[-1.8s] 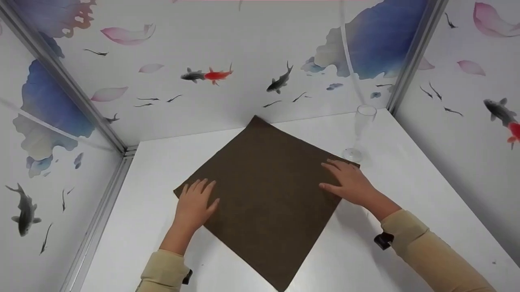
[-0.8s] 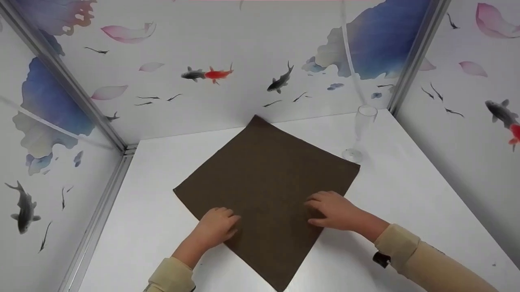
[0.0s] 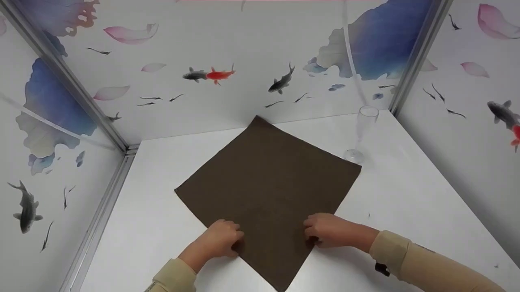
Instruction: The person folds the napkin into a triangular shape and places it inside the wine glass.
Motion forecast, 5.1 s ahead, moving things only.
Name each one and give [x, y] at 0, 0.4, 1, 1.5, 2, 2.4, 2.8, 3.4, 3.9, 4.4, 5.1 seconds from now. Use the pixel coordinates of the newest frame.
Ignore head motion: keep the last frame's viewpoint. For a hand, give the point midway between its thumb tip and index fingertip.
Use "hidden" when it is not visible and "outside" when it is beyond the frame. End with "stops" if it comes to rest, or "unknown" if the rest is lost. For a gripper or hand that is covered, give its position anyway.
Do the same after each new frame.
left hand: [242, 247] [244, 249] [243, 248] [245, 249] [243, 242] [241, 232] [241, 235] [241, 224] [240, 220] [240, 221] [236, 216]
right hand: [315, 241] [313, 243] [310, 239] [310, 233] [309, 229] [305, 225] [309, 221] [309, 215] [309, 214] [309, 218] [311, 211]

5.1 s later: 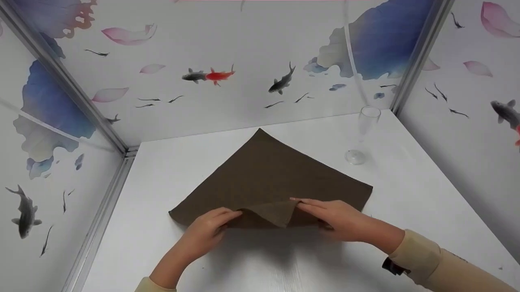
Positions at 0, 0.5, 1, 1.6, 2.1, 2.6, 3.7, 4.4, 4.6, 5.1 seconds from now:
dark brown cloth napkin: [268, 188] [266, 185] [266, 184] [266, 185] [265, 185] [265, 183] [265, 175] stops
left hand: [237, 219] [238, 201] [241, 186] [240, 171] [240, 165] [239, 162] [242, 153] [245, 151] [248, 151] [256, 159]
right hand: [313, 214] [305, 191] [298, 171] [293, 157] [289, 153] [288, 151] [284, 142] [276, 147] [274, 149] [272, 157]

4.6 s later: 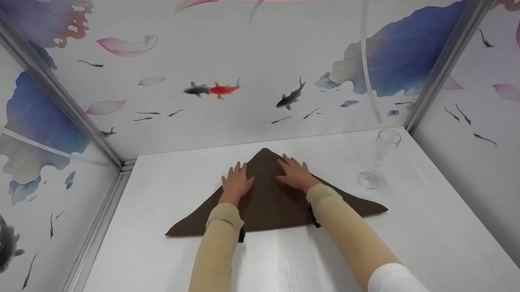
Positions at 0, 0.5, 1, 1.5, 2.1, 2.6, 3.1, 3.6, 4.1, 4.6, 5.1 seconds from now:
left hand: [253, 171] [261, 180] [265, 193] [268, 206] [267, 217] [267, 217] unknown
right hand: [281, 169] [279, 179] [278, 193] [279, 206] [279, 216] [280, 216] [293, 214] [315, 209] [337, 206] [345, 207] unknown

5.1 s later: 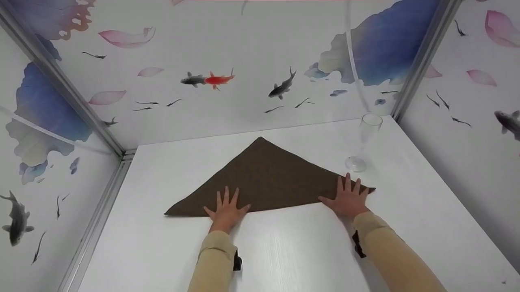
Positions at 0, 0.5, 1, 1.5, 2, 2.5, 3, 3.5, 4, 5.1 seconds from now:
dark brown cloth napkin: [263, 182] [263, 182] [263, 182] [263, 182] [263, 182] [263, 182] [263, 182] [263, 182] [265, 181] [272, 172]

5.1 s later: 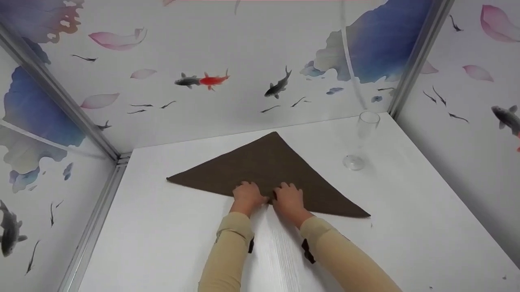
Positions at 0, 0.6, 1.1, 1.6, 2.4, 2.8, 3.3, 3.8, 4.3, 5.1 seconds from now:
dark brown cloth napkin: [270, 173] [266, 170] [260, 172] [258, 175] [255, 175] [255, 175] [253, 175] [252, 175] [251, 178] [243, 182]
left hand: [264, 192] [261, 189] [255, 188] [251, 188] [243, 188] [245, 192] [258, 203] [264, 217] [261, 222] [246, 228]
right hand: [278, 196] [273, 202] [288, 198] [295, 217] [286, 224] [282, 225] [279, 225] [273, 225] [266, 224] [267, 204]

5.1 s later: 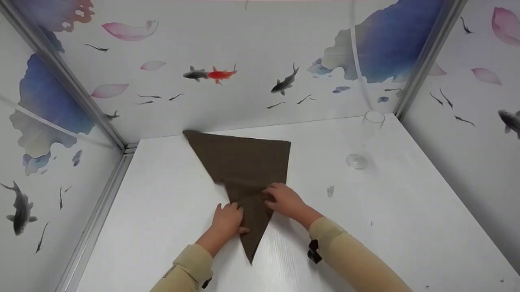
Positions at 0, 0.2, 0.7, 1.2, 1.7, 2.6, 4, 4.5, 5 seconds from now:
dark brown cloth napkin: [246, 176] [244, 177] [236, 179] [229, 181] [217, 180] [212, 179] [214, 177] [222, 177] [228, 179]
left hand: [248, 221] [244, 221] [236, 218] [222, 218] [206, 212] [198, 204] [193, 198] stops
right hand: [269, 198] [275, 194] [279, 193] [278, 196] [273, 194] [263, 196] [265, 200] [270, 208] [271, 210]

